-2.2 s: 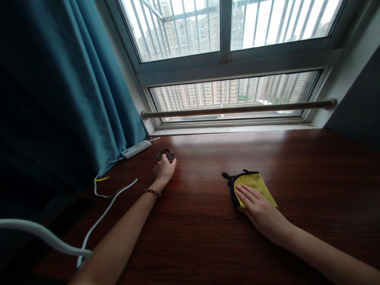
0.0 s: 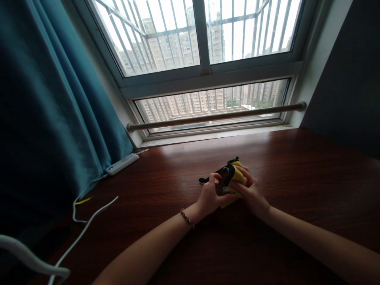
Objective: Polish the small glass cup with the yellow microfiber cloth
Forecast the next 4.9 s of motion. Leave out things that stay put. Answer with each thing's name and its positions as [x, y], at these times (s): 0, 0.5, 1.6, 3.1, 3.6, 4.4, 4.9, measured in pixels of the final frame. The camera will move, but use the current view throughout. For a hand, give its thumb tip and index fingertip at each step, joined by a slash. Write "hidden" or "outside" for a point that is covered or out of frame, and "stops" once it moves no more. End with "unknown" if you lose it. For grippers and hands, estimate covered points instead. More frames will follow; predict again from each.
small clear glass cup: [223, 181] [220, 184] [224, 191] [225, 190] [226, 185] [218, 176] [218, 177]
yellow microfiber cloth with black trim: [233, 179] [231, 183] [230, 181] [233, 182] [234, 193] [232, 188] [231, 183]
left hand: [234, 196]/[222, 179] [234, 201]/[220, 171] [228, 202]/[227, 174] [233, 204]/[233, 178] [223, 185]/[226, 178] [210, 169]/[226, 177] [217, 174]/[223, 170]
right hand: [232, 183]/[233, 168] [229, 193]/[230, 173] [228, 186]/[226, 171] [230, 183]/[231, 173] [234, 173]/[229, 173] [234, 177]/[231, 178] [228, 185]/[225, 174]

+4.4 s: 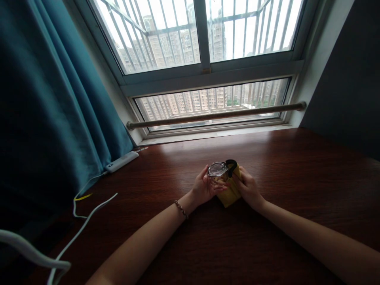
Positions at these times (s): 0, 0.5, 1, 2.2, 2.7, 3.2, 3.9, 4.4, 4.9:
small clear glass cup: [217, 173] [217, 174] [217, 182] [219, 174] [214, 171] [218, 173] [215, 181] [218, 176] [224, 179]
yellow microfiber cloth with black trim: [230, 186] [230, 181] [224, 179] [231, 182] [229, 181] [229, 180] [227, 179] [227, 190] [234, 174]
left hand: [209, 167]/[225, 174] [216, 172]/[222, 168] [225, 183]/[221, 170] [228, 185]/[215, 170] [202, 165]/[221, 174] [212, 170]/[222, 174] [210, 168]/[223, 179] [226, 190]/[213, 165] [231, 194]/[219, 166]
right hand: [233, 175]/[229, 176] [226, 182]/[224, 172] [227, 188]/[219, 174] [233, 176]/[230, 172] [231, 182]/[227, 170] [230, 180]/[225, 170] [227, 184]/[222, 179] [228, 180]/[221, 184] [234, 178]/[228, 176]

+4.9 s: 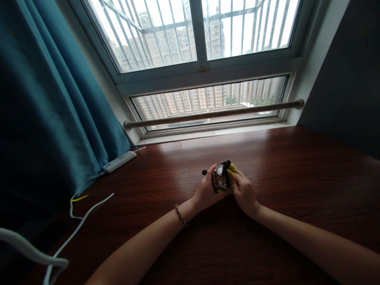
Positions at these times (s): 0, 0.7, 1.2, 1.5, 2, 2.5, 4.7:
small clear glass cup: [221, 178] [220, 177] [226, 174] [223, 183] [218, 178] [212, 170] hidden
yellow microfiber cloth with black trim: [232, 173] [226, 181] [233, 173] [230, 175] [225, 180] [232, 178] [232, 179]
left hand: [228, 193]/[217, 166] [224, 190]/[216, 169] [224, 189]/[221, 169] [229, 195]/[222, 168] [221, 187]/[214, 168] [223, 183]/[205, 161] [225, 192]/[220, 172]
right hand: [231, 177]/[226, 175] [227, 178]/[223, 181] [234, 174]/[229, 173] [230, 178]/[225, 175] [225, 178]/[223, 183] [240, 166]/[229, 169] [223, 190]/[211, 178]

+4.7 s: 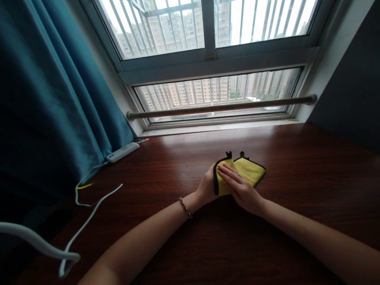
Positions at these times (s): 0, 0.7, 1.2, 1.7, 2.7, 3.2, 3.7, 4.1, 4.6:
small clear glass cup: hidden [223, 178] [228, 175] [220, 166] [232, 183] [221, 168] [220, 169] [224, 174] [226, 174]
left hand: [230, 187]/[226, 167] [235, 189]/[224, 163] [235, 190]/[224, 164] [230, 179]/[215, 158] [235, 196]/[235, 173] [230, 181]/[215, 155] [229, 179]/[214, 155] [233, 188]/[220, 161] [235, 189]/[223, 165]
right hand: [229, 185]/[217, 172] [232, 171]/[226, 159] unknown

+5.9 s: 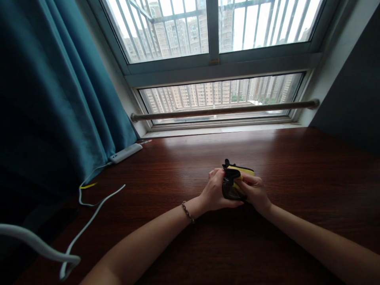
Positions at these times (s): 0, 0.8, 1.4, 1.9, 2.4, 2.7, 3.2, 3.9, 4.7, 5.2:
small clear glass cup: [230, 188] [222, 174] [213, 170] [218, 182] [216, 182] [219, 179] stops
left hand: [242, 207]/[233, 174] [233, 183]/[221, 170] [204, 160]/[217, 166] [220, 166]/[229, 170] [215, 163]/[227, 171] [217, 164]/[228, 171] [215, 166]/[222, 173] unknown
right hand: [234, 180]/[231, 178] [235, 176]/[231, 174] [237, 174]/[232, 172] [231, 187]/[224, 176] [224, 197]/[220, 179] [223, 196]/[219, 185] [225, 193]/[227, 195] [221, 203]/[221, 188] [222, 200]/[219, 182] [227, 191]/[229, 195]

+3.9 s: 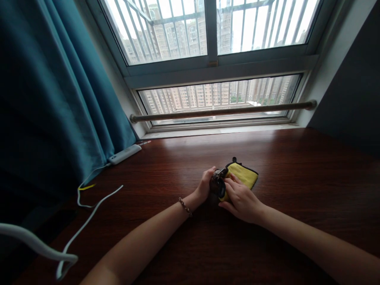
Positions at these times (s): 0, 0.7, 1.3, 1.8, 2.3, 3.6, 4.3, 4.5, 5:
small clear glass cup: [217, 181] [218, 181] [218, 179] [216, 175] stops
yellow microfiber cloth with black trim: [240, 177] [239, 177] [241, 177] [243, 176] [244, 177] [264, 166] [270, 164] [264, 167] [263, 168]
right hand: [219, 204]/[219, 189] [220, 200]/[217, 182] [225, 191]/[227, 195] [256, 149]/[250, 149] [260, 154]/[263, 148] [266, 165]/[267, 160] [265, 152]/[265, 154] [260, 159]/[264, 159] [260, 162]/[260, 157]

